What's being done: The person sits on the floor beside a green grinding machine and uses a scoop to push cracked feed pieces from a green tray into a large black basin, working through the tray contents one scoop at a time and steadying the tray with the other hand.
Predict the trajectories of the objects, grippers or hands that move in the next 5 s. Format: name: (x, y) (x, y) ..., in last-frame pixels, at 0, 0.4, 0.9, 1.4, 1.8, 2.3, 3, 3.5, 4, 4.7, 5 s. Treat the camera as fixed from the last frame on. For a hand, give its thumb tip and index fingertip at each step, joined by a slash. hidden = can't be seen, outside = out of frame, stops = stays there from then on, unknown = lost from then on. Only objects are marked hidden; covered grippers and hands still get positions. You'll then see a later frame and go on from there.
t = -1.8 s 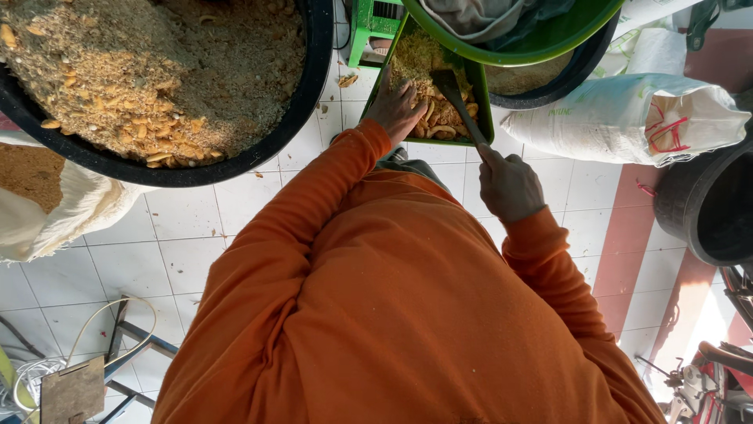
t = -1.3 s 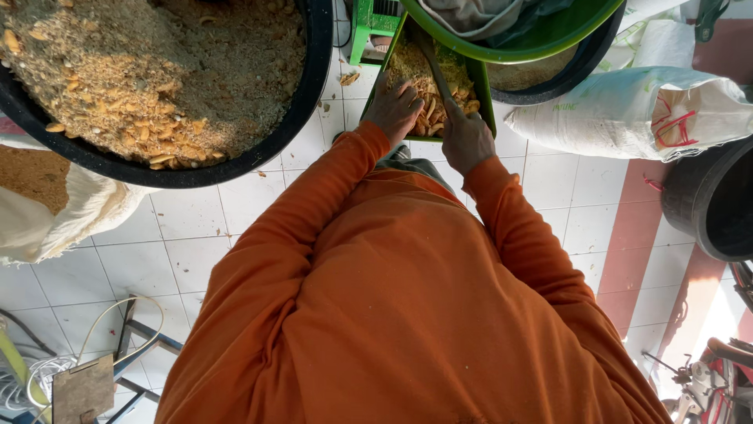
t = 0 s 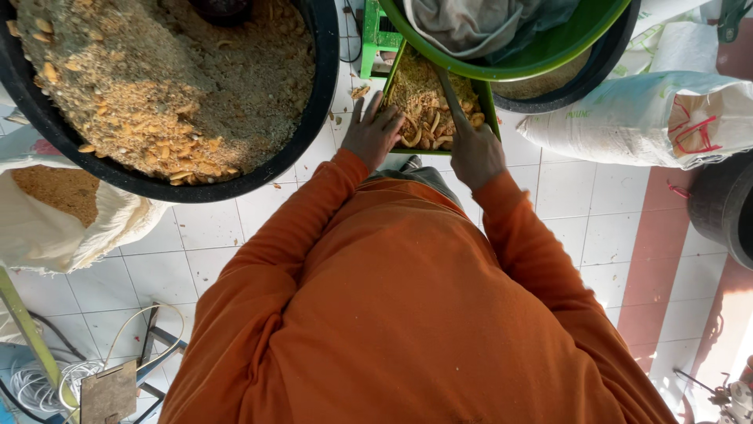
long dark flat scoop: (451, 97) (442, 98) (451, 94) (475, 108) (480, 109) (458, 86) (441, 83) (503, 135) (485, 106) (464, 89) (447, 84)
left hand: (400, 137)/(403, 115) (410, 136)/(414, 130) (417, 142)/(426, 133) (423, 86)/(433, 68) (411, 112)/(411, 98) (402, 133)/(403, 112) (399, 141)/(403, 115) (457, 130)/(462, 103) (432, 137)/(432, 109) (410, 126)/(414, 107) (409, 126)/(413, 110)
right hand: (453, 137)/(454, 115) (455, 142)/(457, 121) (458, 132)/(459, 107) (492, 148)/(492, 133) (482, 138)/(483, 124) (471, 121)/(471, 108) (455, 122)/(456, 103) (534, 186)/(532, 169) (496, 145)/(494, 135) (477, 132)/(478, 119) (468, 128)/(466, 116)

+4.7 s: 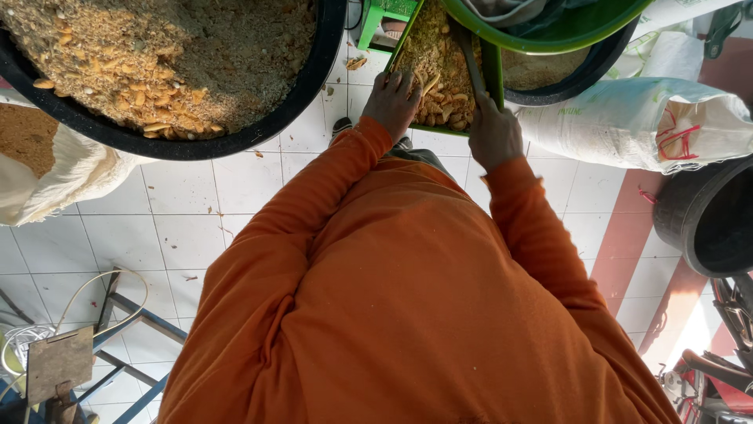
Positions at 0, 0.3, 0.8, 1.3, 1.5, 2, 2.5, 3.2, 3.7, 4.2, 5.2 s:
long dark flat scoop: (473, 68) (456, 61) (475, 71) (481, 79) (478, 68) (462, 68) (451, 69) (464, 77) (478, 70) (457, 56) (457, 85)
left hand: (411, 103)/(418, 83) (410, 102)/(416, 86) (410, 105)/(415, 87) (408, 108)/(413, 90) (408, 110)/(414, 89) (410, 111)/(413, 91) (411, 109)/(416, 89) (409, 112)/(413, 91) (410, 111)/(413, 91) (411, 111)/(411, 95) (395, 108)/(399, 95)
right hand: (481, 115)/(483, 102) (472, 111)/(471, 97) (484, 114)/(486, 98) (484, 116)/(488, 101) (481, 109)/(487, 92) (473, 115)/(472, 102) (461, 116)/(464, 98) (470, 117)/(473, 99) (484, 105)/(488, 91) (461, 102)/(464, 84) (455, 120)/(458, 100)

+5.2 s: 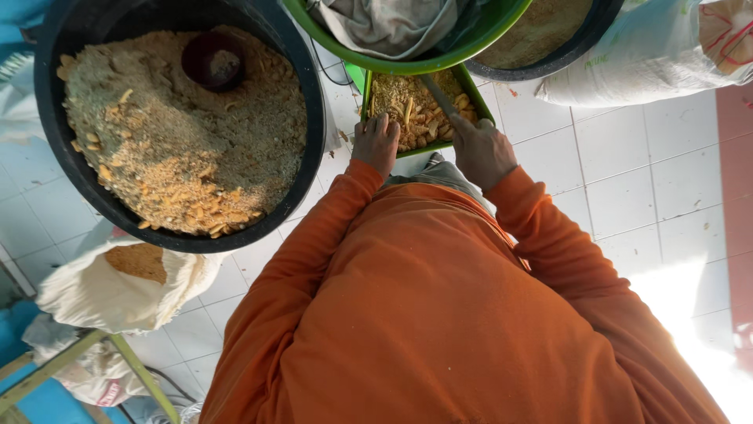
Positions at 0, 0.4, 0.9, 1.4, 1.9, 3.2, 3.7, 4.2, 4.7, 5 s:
long dark flat scoop: (438, 95) (434, 90) (491, 134) (455, 100) (454, 96) (432, 106) (438, 101) (453, 104) (438, 96) (437, 91)
left hand: (394, 137)/(393, 125) (391, 139)/(392, 119) (420, 128)/(430, 112) (402, 126)/(408, 112) (394, 90)/(399, 77) (382, 135)/(390, 119) (384, 120)/(386, 117) (401, 116)/(396, 95) (392, 142)/(389, 117) (389, 142)/(390, 121)
right hand: (449, 126)/(446, 107) (446, 127)/(444, 104) (516, 168)/(511, 158) (471, 137)/(469, 125) (463, 135)/(459, 116) (440, 140)/(442, 119) (448, 136)/(448, 119) (470, 143)/(468, 131) (446, 133)/(447, 113) (446, 123)/(446, 99)

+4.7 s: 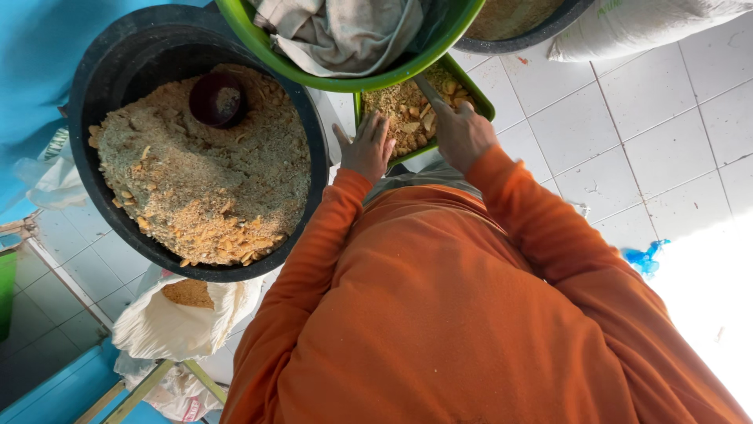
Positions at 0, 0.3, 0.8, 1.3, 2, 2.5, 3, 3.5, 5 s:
long dark flat scoop: (426, 88) (424, 83) (416, 86) (483, 102) (453, 95) (440, 81) (434, 72) (428, 92) (433, 84)
left hand: (393, 141)/(385, 118) (390, 143)/(387, 121) (390, 145)/(386, 122) (425, 127)/(439, 105) (407, 137)/(409, 117) (389, 118)/(386, 119) (366, 91)/(361, 91) (367, 79)/(363, 79) (382, 125)/(372, 109)
right hand: (441, 124)/(439, 103) (440, 113)/(436, 88) (430, 120)/(426, 97) (520, 141)/(514, 121) (472, 126)/(468, 108) (455, 106)/(452, 95) (460, 111)/(455, 95) (453, 125)/(446, 112) (449, 120)/(440, 97)

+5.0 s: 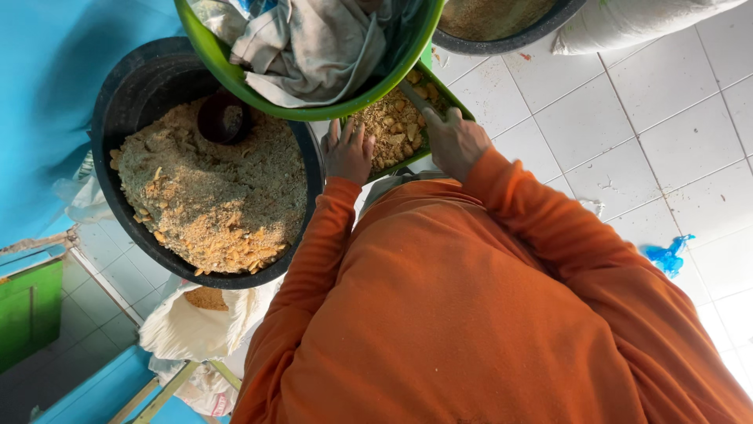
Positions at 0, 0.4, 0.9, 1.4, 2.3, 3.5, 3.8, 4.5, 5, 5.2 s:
long dark flat scoop: (414, 97) (405, 106) (399, 116) (399, 91) (422, 96) (407, 92) (409, 86) (406, 85) (436, 104) (443, 103)
left hand: (371, 136)/(362, 121) (380, 153)/(366, 129) (379, 153)/(365, 128) (383, 151)/(367, 125) (392, 146)/(377, 120) stops
right hand: (431, 131)/(422, 109) (425, 144)/(418, 115) (418, 141)/(410, 116) (417, 128)/(407, 96) (444, 127)/(443, 111) (429, 120)/(426, 103) (425, 114)/(422, 93) (425, 112)/(422, 96) (477, 138)/(476, 123) (467, 128)/(467, 112)

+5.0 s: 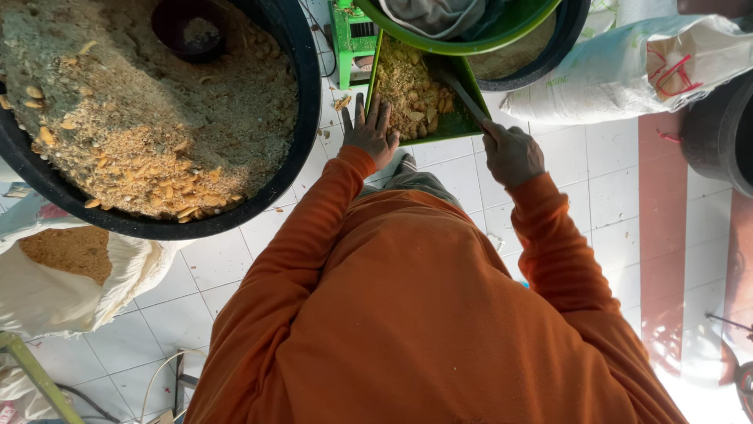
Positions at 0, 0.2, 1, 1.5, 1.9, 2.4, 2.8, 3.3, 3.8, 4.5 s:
long dark flat scoop: (468, 101) (469, 104) (483, 111) (462, 96) (449, 80) (447, 73) (475, 113) (448, 77) (441, 75) (445, 79)
right hand: (496, 143)/(496, 130) (484, 133)/(484, 119) (508, 148)/(505, 133) (481, 132)/(482, 120) (471, 117)/(471, 103) (457, 102)/(456, 84) (498, 146)/(497, 133) (457, 103)/(458, 84) (449, 102)/(449, 87) (458, 111)/(458, 97)

